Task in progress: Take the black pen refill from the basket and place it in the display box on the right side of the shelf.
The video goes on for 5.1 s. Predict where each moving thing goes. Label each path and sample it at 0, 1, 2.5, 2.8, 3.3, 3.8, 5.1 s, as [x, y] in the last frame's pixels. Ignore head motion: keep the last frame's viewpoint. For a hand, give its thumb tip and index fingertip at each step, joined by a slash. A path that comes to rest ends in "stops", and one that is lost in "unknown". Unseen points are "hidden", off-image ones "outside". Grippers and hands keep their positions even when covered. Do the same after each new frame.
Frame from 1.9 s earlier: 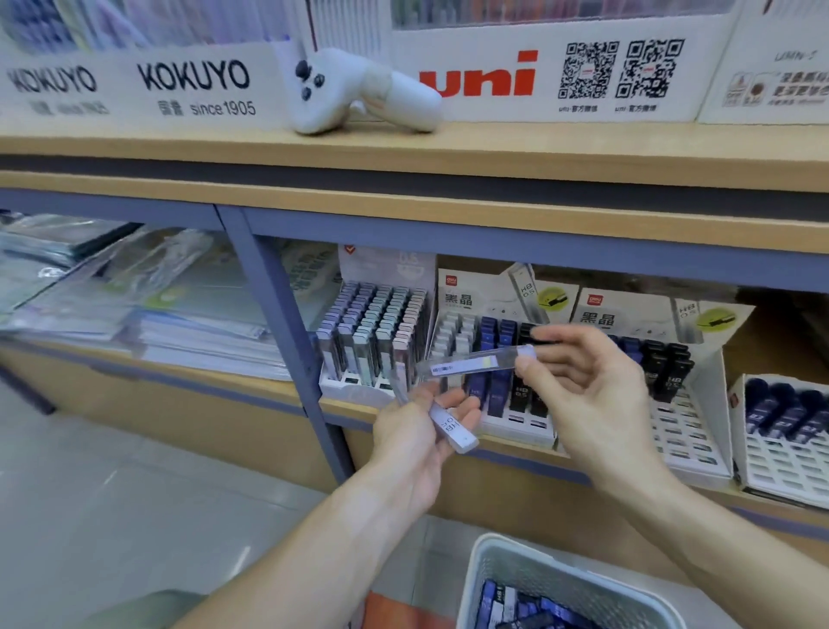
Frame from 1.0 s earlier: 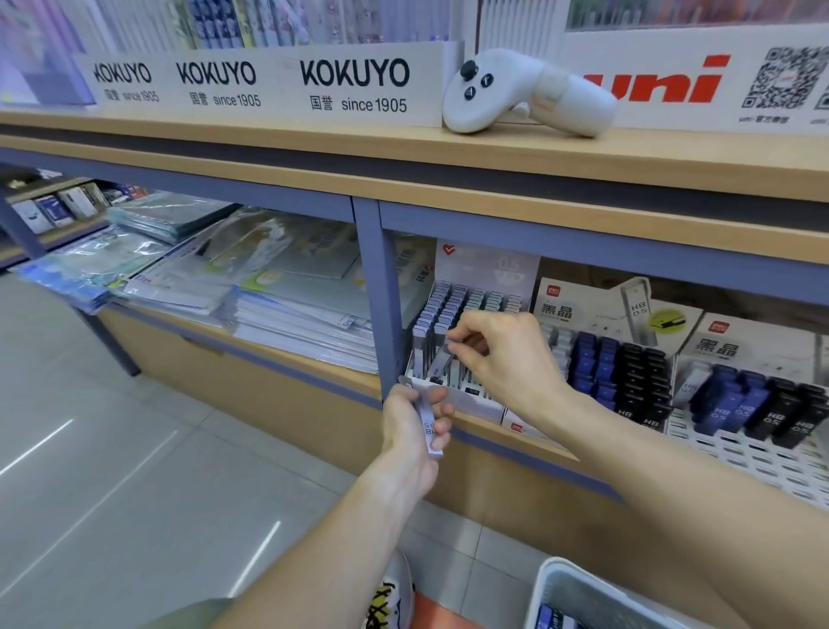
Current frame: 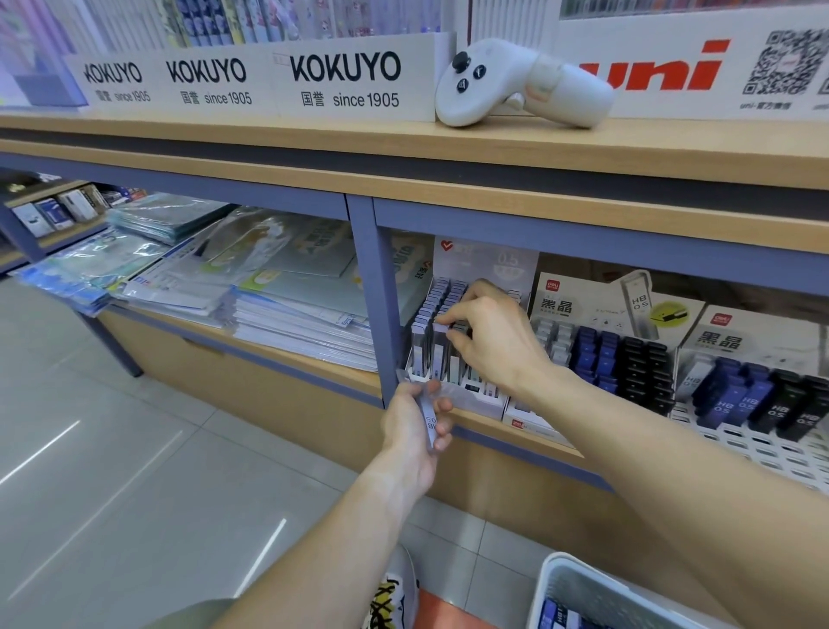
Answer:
grey HB lead refill case: [427, 418] [645, 453] [716, 390] [716, 386] [740, 376] [740, 376] hidden
grey HB lead refill case: hidden [574, 431] [641, 420] [647, 422] [682, 441] [691, 416] [685, 402]
left hand: [422, 391]/[444, 390] [598, 423]/[644, 454] [668, 421]/[685, 417] [678, 429]/[682, 414] [713, 469]/[698, 437] [699, 420]/[678, 416] [681, 455]/[690, 434]
right hand: [450, 326]/[439, 313] [660, 427]/[663, 404] [713, 389]/[712, 370] [726, 383]/[721, 364] [735, 420]/[729, 398] [765, 414]/[763, 389] [709, 400]/[720, 382]

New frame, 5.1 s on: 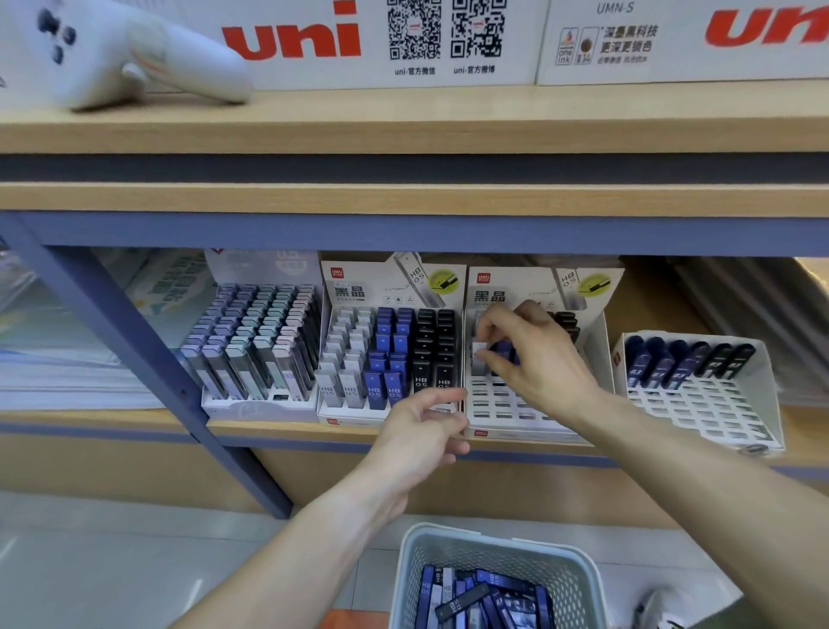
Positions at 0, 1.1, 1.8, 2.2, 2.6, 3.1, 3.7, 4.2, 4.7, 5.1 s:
blue HB lead refill case: hidden hidden hidden hidden hidden [502, 585] [517, 563] [551, 448] [509, 368] [508, 376]
blue HB lead refill case: hidden hidden hidden hidden hidden hidden hidden [494, 466] [438, 384] [448, 388]
clear lead refill case with white cap: hidden hidden hidden hidden hidden outside [489, 598] [476, 446] [424, 369] [434, 378]
left hand: [461, 414]/[469, 391] outside/[448, 591] outside/[476, 582] [462, 620]/[472, 579] [470, 610]/[469, 569] [464, 613]/[462, 569] [509, 607]/[508, 589] [514, 464]/[516, 467] [487, 394]/[477, 404] [492, 398]/[474, 410]
right hand: [482, 355]/[485, 337] outside/[528, 610] [514, 625]/[513, 615] [493, 613]/[510, 582] [483, 610]/[497, 596] [491, 615]/[494, 599] [491, 576]/[497, 575] [523, 434]/[514, 430] [504, 374]/[504, 355] [515, 362]/[521, 340]

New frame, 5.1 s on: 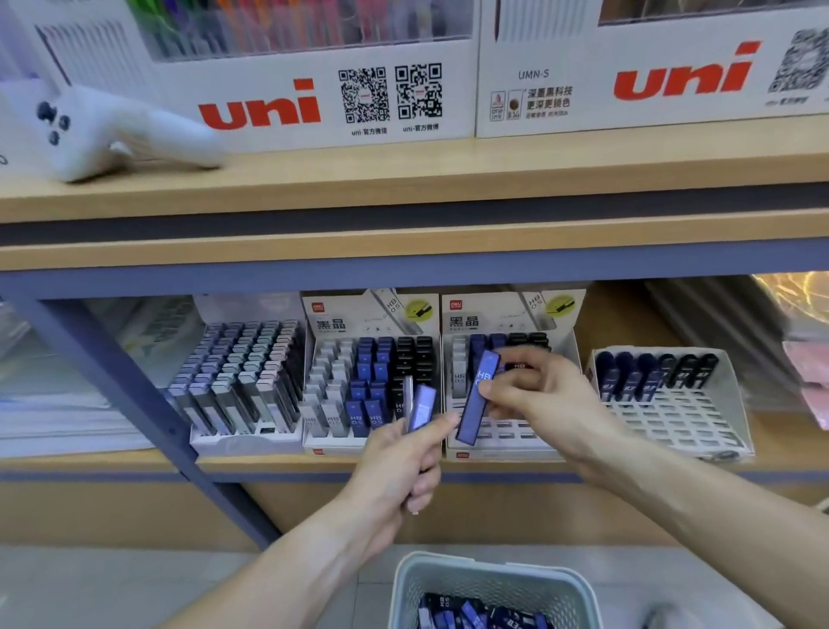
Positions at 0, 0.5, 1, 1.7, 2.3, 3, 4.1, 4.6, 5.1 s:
blue HB lead refill case: [477, 397] [499, 372] [500, 372] [498, 355] [498, 355] hidden hidden hidden hidden
blue HB lead refill case: [421, 412] [445, 440] [460, 431] [478, 416] [492, 397] [490, 382] [481, 385] stops
dark blue rounded lead refill case: hidden hidden hidden [457, 431] [453, 426] [453, 429] [494, 421] [633, 388] [621, 386]
clear lead refill case with white cap: [408, 403] [432, 423] [439, 434] [447, 444] [440, 434] [441, 439] [449, 440] [552, 424] [569, 417]
left hand: [462, 419]/[448, 432] [458, 428]/[463, 432] [471, 419]/[467, 431] [472, 423]/[482, 427] [481, 433]/[476, 423] [461, 438]/[475, 426] [471, 417]/[493, 426] [566, 413]/[585, 415] [575, 404]/[593, 400]
right hand: [484, 384]/[489, 362] [509, 366]/[507, 350] [511, 370]/[502, 357] [488, 399]/[487, 374] [486, 379]/[495, 359] [503, 365]/[501, 355] [504, 402]/[506, 383] [649, 378]/[651, 358] [640, 382]/[631, 368]

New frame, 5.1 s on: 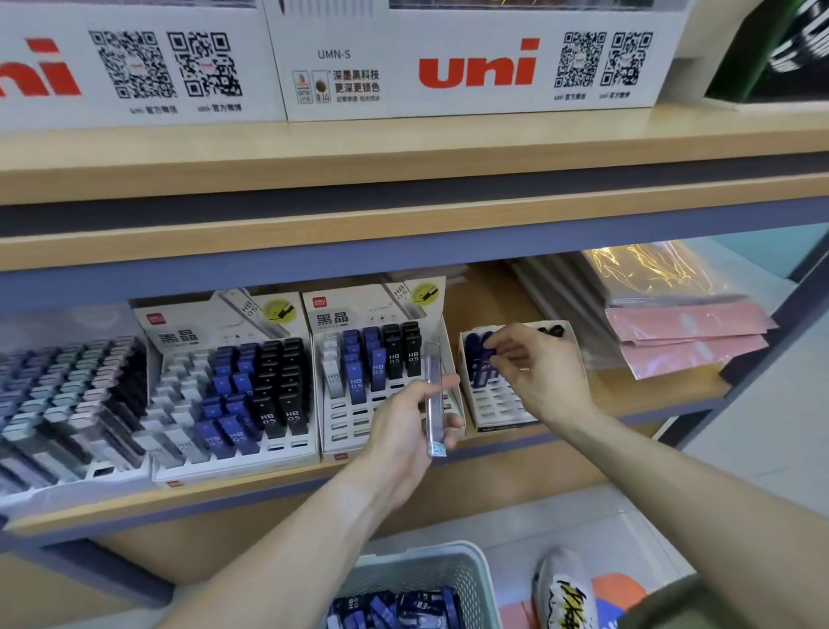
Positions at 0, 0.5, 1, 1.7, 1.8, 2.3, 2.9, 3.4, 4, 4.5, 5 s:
clear lead refill case with white cap: [434, 402] [431, 402] [431, 396] [376, 384] [369, 394] [253, 422] [42, 453] [59, 458] [103, 443] stops
left hand: [438, 389]/[455, 382] [433, 390]/[449, 386] [436, 392]/[442, 382] [376, 389]/[378, 386] [364, 389]/[367, 387] [240, 423]/[248, 401] [61, 522]/[52, 488] [85, 508]/[68, 472] [122, 487]/[110, 483] outside/[335, 614] outside
right hand: [499, 359]/[489, 347] [491, 362]/[478, 350] [498, 366]/[480, 342] [395, 398]/[393, 424] [381, 404]/[373, 439] [244, 392]/[251, 352] [33, 451]/[15, 429] [43, 460]/[20, 444] [117, 497]/[110, 459] outside [388, 627]/[399, 609]

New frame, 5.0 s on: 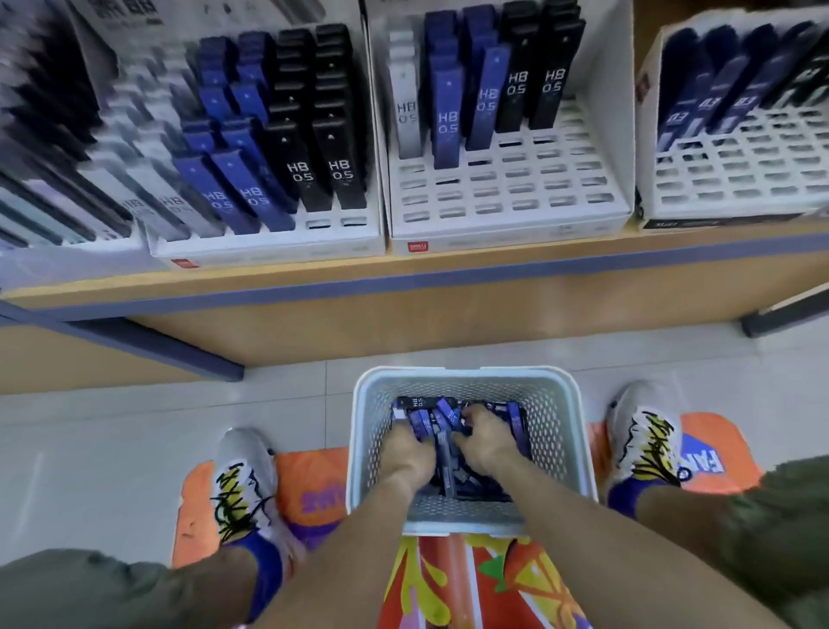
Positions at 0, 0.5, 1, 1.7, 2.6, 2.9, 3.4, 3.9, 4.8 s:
grey HB lead refill case: hidden hidden hidden [451, 443] [328, 123] [319, 171] [405, 66] [380, 78] [376, 47]
blue HB lead refill case: hidden hidden hidden [419, 373] [179, 177] [268, 185] [311, 206] [305, 260] [323, 202]
blue HB lead refill case: hidden hidden hidden hidden [103, 168] [205, 190] [258, 211] [245, 225] [219, 257]
blue HB lead refill case: hidden hidden hidden hidden [247, 317] [304, 334] [336, 335] [317, 350] [278, 362]
left hand: [429, 440]/[428, 443] [445, 428]/[443, 429] [456, 408]/[448, 413] [434, 361]/[431, 374] [266, 143]/[238, 161] [361, 183]/[324, 207] [385, 177]/[356, 218] [309, 151]/[323, 231] [262, 184]/[322, 267]
right hand: [452, 430]/[463, 415] [449, 446]/[452, 432] [462, 428]/[459, 413] [471, 460]/[463, 452] [408, 260]/[388, 257] [354, 250]/[357, 198] [425, 54]/outside [407, 99]/[394, 54] [347, 135]/[358, 106]

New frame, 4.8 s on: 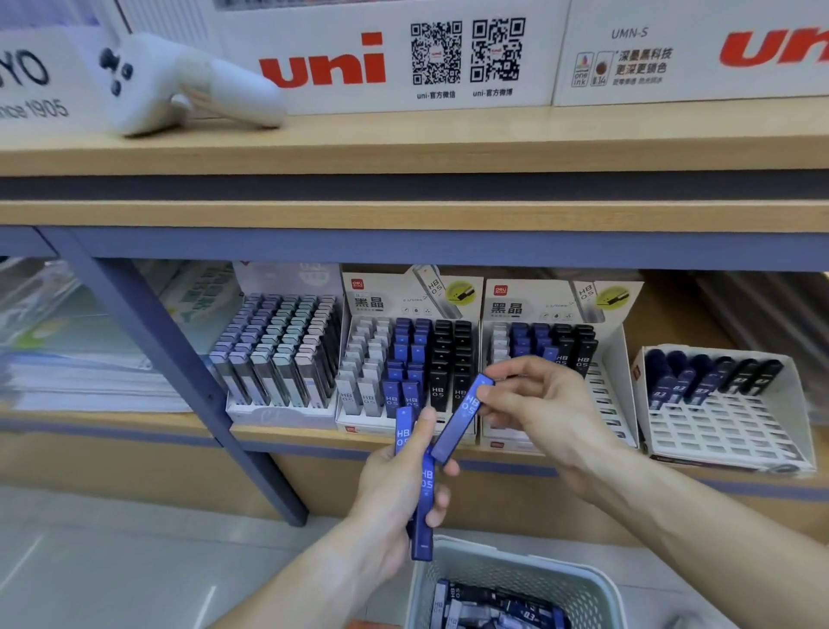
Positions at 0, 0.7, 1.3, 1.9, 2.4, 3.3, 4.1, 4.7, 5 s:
blue HB lead refill case: [461, 419] [560, 366] [546, 374] [549, 382] hidden hidden hidden hidden hidden
blue HB lead refill case: [404, 438] [503, 458] [506, 426] [546, 363] [535, 383] [531, 382] [531, 382] [531, 382] hidden
blue HB lead refill case: hidden hidden hidden [501, 465] [492, 464] [520, 441] [545, 384] [551, 369] hidden
blue HB lead refill case: hidden hidden hidden [484, 474] [475, 440] [482, 426] [506, 438] [523, 433] [543, 390]
blue HB lead refill case: [424, 506] [490, 504] [497, 498] [490, 510] [490, 496] [490, 497] [488, 499] [490, 490] [484, 475]
left hand: [439, 409]/[450, 452] [492, 393]/[519, 435] [516, 411]/[523, 430] [502, 430]/[519, 440] [494, 431]/[510, 432] [493, 416]/[509, 434] [512, 429]/[508, 434] [532, 428]/[526, 430] [481, 441]/[514, 451]
right hand: [482, 393]/[487, 379] [572, 362]/[573, 350] [562, 373]/[550, 356] [576, 342]/[580, 332] [548, 366]/[539, 357] [536, 416]/[538, 391] [561, 389]/[539, 360] [539, 398]/[547, 385] [556, 377]/[555, 365]

